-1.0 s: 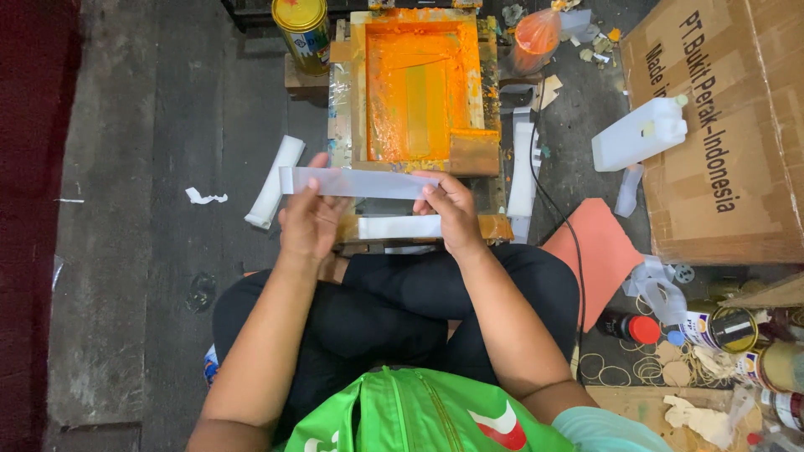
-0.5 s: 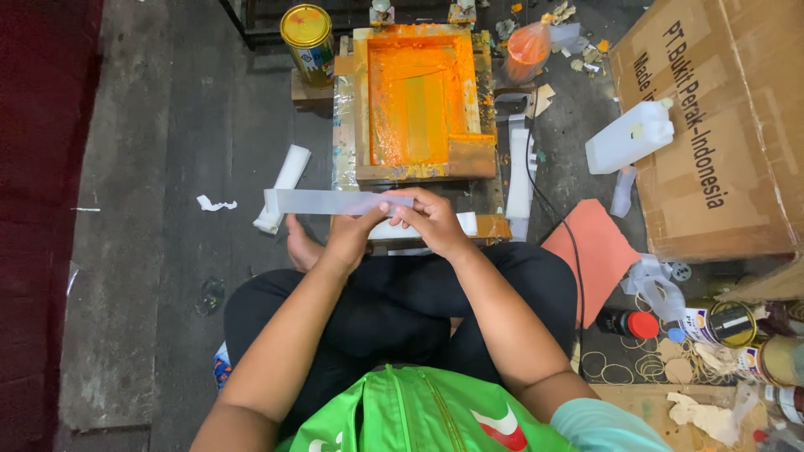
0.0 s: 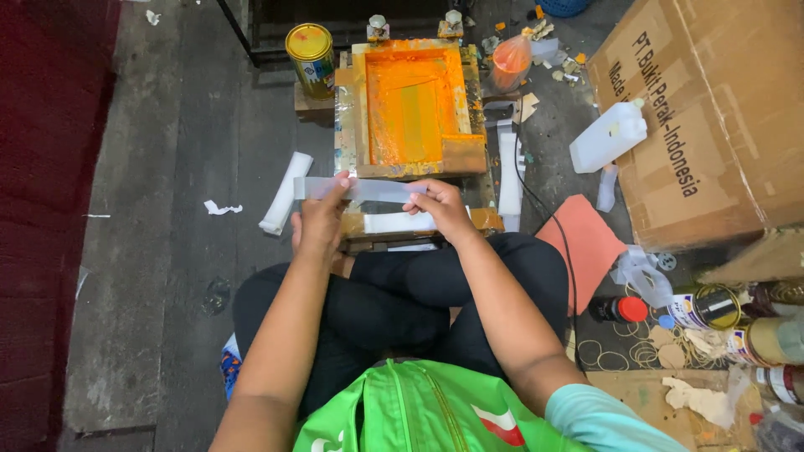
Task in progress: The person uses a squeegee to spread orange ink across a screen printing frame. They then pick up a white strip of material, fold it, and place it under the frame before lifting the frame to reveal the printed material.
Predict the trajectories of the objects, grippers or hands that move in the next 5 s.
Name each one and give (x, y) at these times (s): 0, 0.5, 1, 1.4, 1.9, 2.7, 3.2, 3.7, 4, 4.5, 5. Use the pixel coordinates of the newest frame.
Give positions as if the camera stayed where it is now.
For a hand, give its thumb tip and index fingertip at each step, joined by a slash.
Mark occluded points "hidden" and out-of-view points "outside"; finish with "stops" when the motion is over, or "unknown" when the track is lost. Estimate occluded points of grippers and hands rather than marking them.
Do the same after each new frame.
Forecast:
translucent white strip: (361, 190) (373, 194) (399, 191) (414, 187) (402, 209) (409, 218) (416, 206) (401, 182) (413, 165) (404, 160) (410, 148)
wooden screen printing frame with orange ink: (412, 107) (412, 107) (412, 107) (412, 107) (411, 104) (412, 114) (428, 127) (432, 104) (436, 104) (426, 94) (425, 71)
wooden squeegee: (464, 153) (464, 153) (464, 153) hidden hidden hidden hidden (447, 114) (452, 94) (454, 79) (458, 54)
left hand: (348, 183)/(342, 173) (338, 183)/(336, 176) (358, 203)/(351, 194) (398, 235)/(397, 221) (393, 235)/(393, 211) (396, 241)/(403, 227) (402, 221)/(412, 208) (397, 208)/(403, 194) (408, 191)/(412, 175) (398, 174)/(399, 156) (411, 195)/(406, 172)
right hand: (411, 195)/(404, 189) (410, 202)/(411, 199) (437, 181)/(440, 174) (431, 143)/(434, 124) (431, 172)/(433, 123) (437, 173)/(427, 125) (434, 165)/(425, 122) (428, 139)/(437, 104) (434, 120)/(444, 99) (436, 114)/(447, 84) (441, 90)/(453, 56)

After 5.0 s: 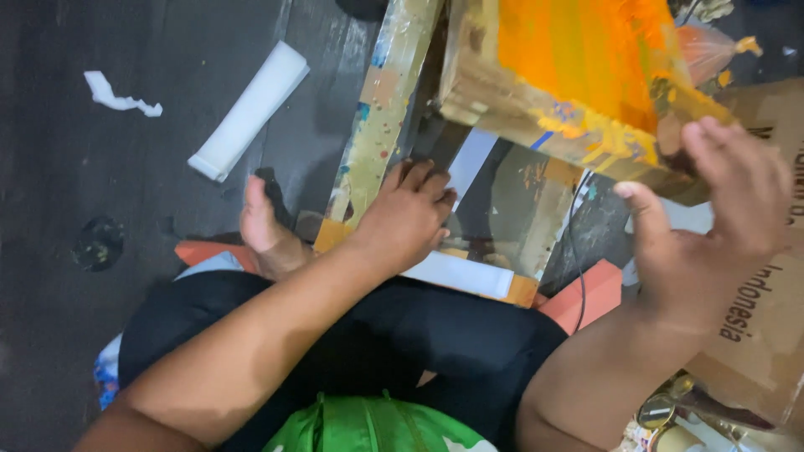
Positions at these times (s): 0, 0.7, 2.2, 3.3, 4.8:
translucent white strip: (471, 159) (474, 153) (478, 155) (478, 159) (464, 189)
wooden screen printing frame with orange ink: (575, 60) (582, 41) (590, 65) (601, 85) (559, 88)
wooden squeegee: (685, 116) (682, 126) (675, 140) (667, 142) (583, 171)
left hand: (442, 233)/(449, 193) (444, 243)/(451, 202) (450, 243)/(456, 209) (443, 233)/(452, 206) (458, 263)/(456, 201)
right hand: (615, 178)/(687, 132) (612, 179)/(684, 142) (609, 187)/(680, 155) (595, 189)/(660, 161) (540, 220)/(587, 156)

